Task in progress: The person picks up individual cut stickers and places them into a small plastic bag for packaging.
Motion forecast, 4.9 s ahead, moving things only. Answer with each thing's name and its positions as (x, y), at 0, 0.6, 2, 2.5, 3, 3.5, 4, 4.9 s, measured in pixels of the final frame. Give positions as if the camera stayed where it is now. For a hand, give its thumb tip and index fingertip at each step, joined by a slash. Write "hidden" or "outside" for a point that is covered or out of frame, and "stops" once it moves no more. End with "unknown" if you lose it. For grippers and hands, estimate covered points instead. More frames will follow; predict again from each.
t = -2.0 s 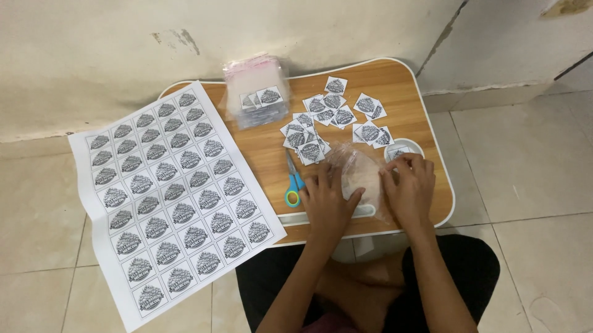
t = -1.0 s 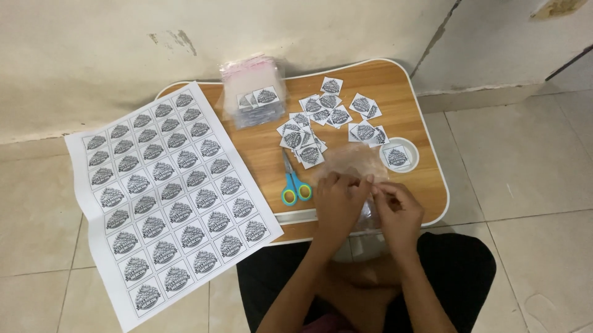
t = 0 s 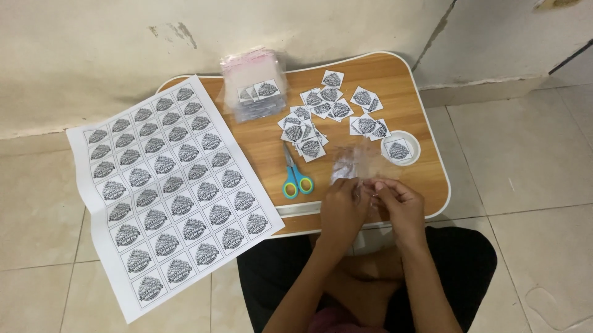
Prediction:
clear plastic bag: (357, 172) (362, 176) (364, 175) (341, 195) (347, 189) (348, 186) (353, 176) (360, 191)
left hand: (365, 191)/(360, 184) (339, 181)/(340, 184) (385, 208)/(378, 197) (347, 197)/(352, 196) (360, 212)/(362, 207) (360, 212)/(358, 214) (363, 204)/(359, 196) (368, 218)/(356, 200)
right hand: (377, 182)/(373, 177) (395, 188)/(400, 174) (377, 194)/(380, 178) (361, 216)/(356, 196) (369, 214)/(365, 199) (366, 203)/(363, 199) (360, 218)/(362, 192) (377, 205)/(364, 200)

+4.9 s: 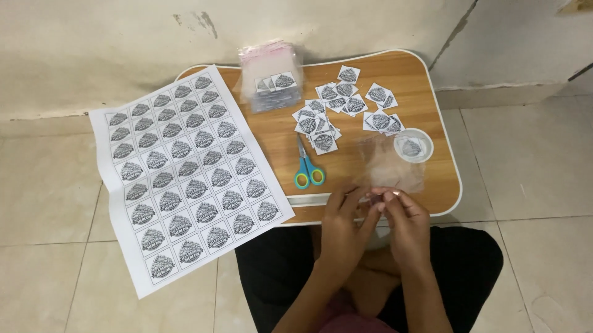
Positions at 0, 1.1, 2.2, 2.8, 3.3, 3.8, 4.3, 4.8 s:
clear plastic bag: (372, 182) (389, 182) (386, 174) (388, 175) (389, 172) (397, 177) (387, 181) (384, 197)
left hand: (380, 208)/(368, 189) (364, 187)/(361, 192) (391, 197)/(388, 186) (393, 199)/(389, 189) (395, 198)/(392, 194) (392, 197)/(371, 167) (367, 182)/(368, 174) (353, 180)/(357, 175)
right hand: (388, 196)/(375, 192) (388, 197)/(406, 177) (418, 205)/(392, 189) (416, 203)/(391, 185) (414, 203)/(392, 188) (421, 198)/(407, 188) (417, 204)/(394, 190) (415, 214)/(380, 196)

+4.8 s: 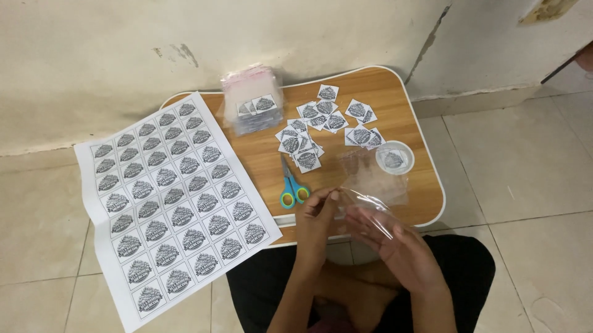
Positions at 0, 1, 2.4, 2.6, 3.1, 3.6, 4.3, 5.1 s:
clear plastic bag: (365, 211) (349, 206) (279, 210) (279, 210) (281, 212) (280, 207) (316, 195) (340, 194)
cut square logo sticker: (308, 161) (308, 161) (308, 161) (308, 161) (308, 167) (310, 165) (333, 201) (320, 197)
left hand: (335, 196)/(339, 190) (349, 212)/(349, 176) (243, 198)/(243, 178) (243, 198)/(242, 178) (245, 199)/(243, 180) (245, 194)/(243, 174) (285, 178)/(283, 157) (317, 190)/(319, 154)
right hand: (394, 227)/(361, 211) (385, 220)/(353, 189) (320, 170)/(319, 168) (327, 173)/(327, 167) (315, 174)/(329, 163) (311, 172)/(322, 163) (355, 197)/(359, 187) (363, 210)/(350, 202)

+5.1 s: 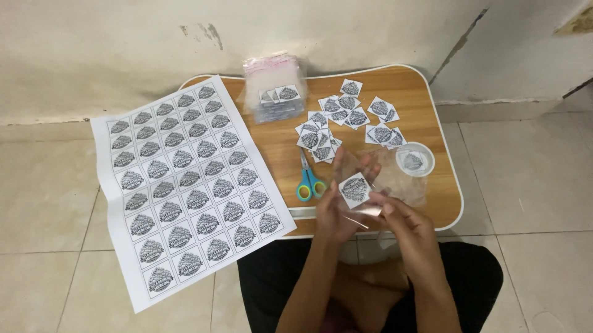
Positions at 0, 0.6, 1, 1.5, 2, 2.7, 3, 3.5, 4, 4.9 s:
clear plastic bag: (361, 190) (388, 190) (394, 194) (396, 200) (377, 175) (407, 185) (392, 191) (286, 65) (277, 74) (278, 76)
cut square logo sticker: (355, 191) (376, 197) (379, 200) (376, 196) (355, 185) (386, 207) (376, 212) (284, 80) (278, 85) (290, 89)
left hand: (339, 183)/(342, 148) (356, 187)/(362, 183) (366, 194)/(371, 194) (370, 195)/(371, 194) (348, 187)/(353, 186) (357, 195)/(349, 177) (367, 200)/(365, 196) (271, 75)/(273, 71) (263, 71)/(260, 66) (269, 76)/(265, 79)
right hand: (386, 208)/(371, 199) (411, 206)/(397, 204) (431, 200)/(403, 204) (433, 202)/(404, 202) (456, 219)/(473, 208) (413, 217)/(412, 213) (404, 221)/(405, 216) (429, 211)/(430, 203) (430, 210)/(429, 202) (425, 209)/(422, 202)

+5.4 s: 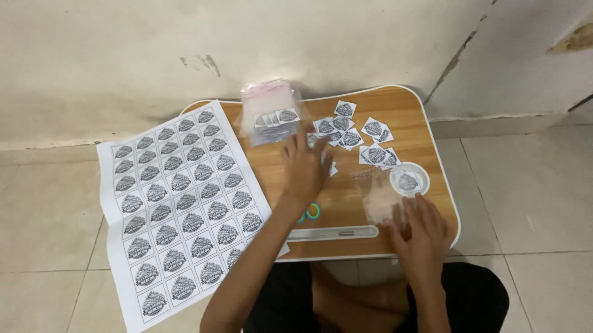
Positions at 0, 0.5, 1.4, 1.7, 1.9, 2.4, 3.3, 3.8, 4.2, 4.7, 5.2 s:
clear plastic bag: hidden hidden (387, 189) (387, 193) (387, 198) (399, 199) (382, 191) (347, 178) (338, 197) (361, 200) (377, 204)
thin bunch of clear plastic bags: (385, 196) (385, 196) (379, 197) (381, 198) (387, 198) (400, 198) (406, 197) stops
left hand: (328, 154)/(328, 138) (372, 212)/(362, 188) (370, 210)/(359, 189) (371, 210)/(359, 189) (371, 210)/(359, 189) (371, 211)/(358, 189) (378, 203)/(374, 207) (335, 199)/(342, 196) (341, 212)/(339, 208) (379, 227)/(372, 221) (366, 224)/(361, 214)
right hand: (387, 222)/(405, 201) (381, 221)/(398, 203) (401, 191)/(410, 188) (405, 195)/(408, 198) (407, 207)/(411, 205) (429, 206)/(428, 204) (381, 230)/(382, 201) (399, 222)/(398, 205) (396, 221)/(388, 219) (399, 223)/(389, 218) (386, 227)/(382, 219)

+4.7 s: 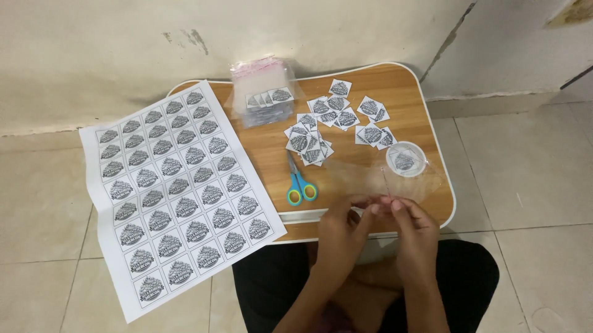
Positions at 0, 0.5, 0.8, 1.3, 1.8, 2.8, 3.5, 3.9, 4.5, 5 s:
clear plastic bag: (357, 182) (373, 186) (370, 193) (373, 196) (372, 212) (346, 182) (352, 186) (354, 195) (373, 191) (377, 196)
left hand: (376, 209)/(369, 203) (363, 207)/(357, 196) (374, 209)/(364, 203) (362, 206)/(360, 196) (361, 210)/(354, 213) (351, 207)/(350, 205) (368, 215)/(364, 206) (371, 216)/(367, 204) (384, 228)/(380, 221) (392, 239)/(391, 234)
right hand: (396, 205)/(385, 200) (382, 209)/(378, 201) (379, 212)/(377, 202) (384, 209)/(375, 203) (379, 213)/(382, 208) (385, 234)/(370, 199) (394, 229)/(367, 202) (389, 231)/(368, 204) (410, 222)/(377, 191) (426, 222)/(380, 187)

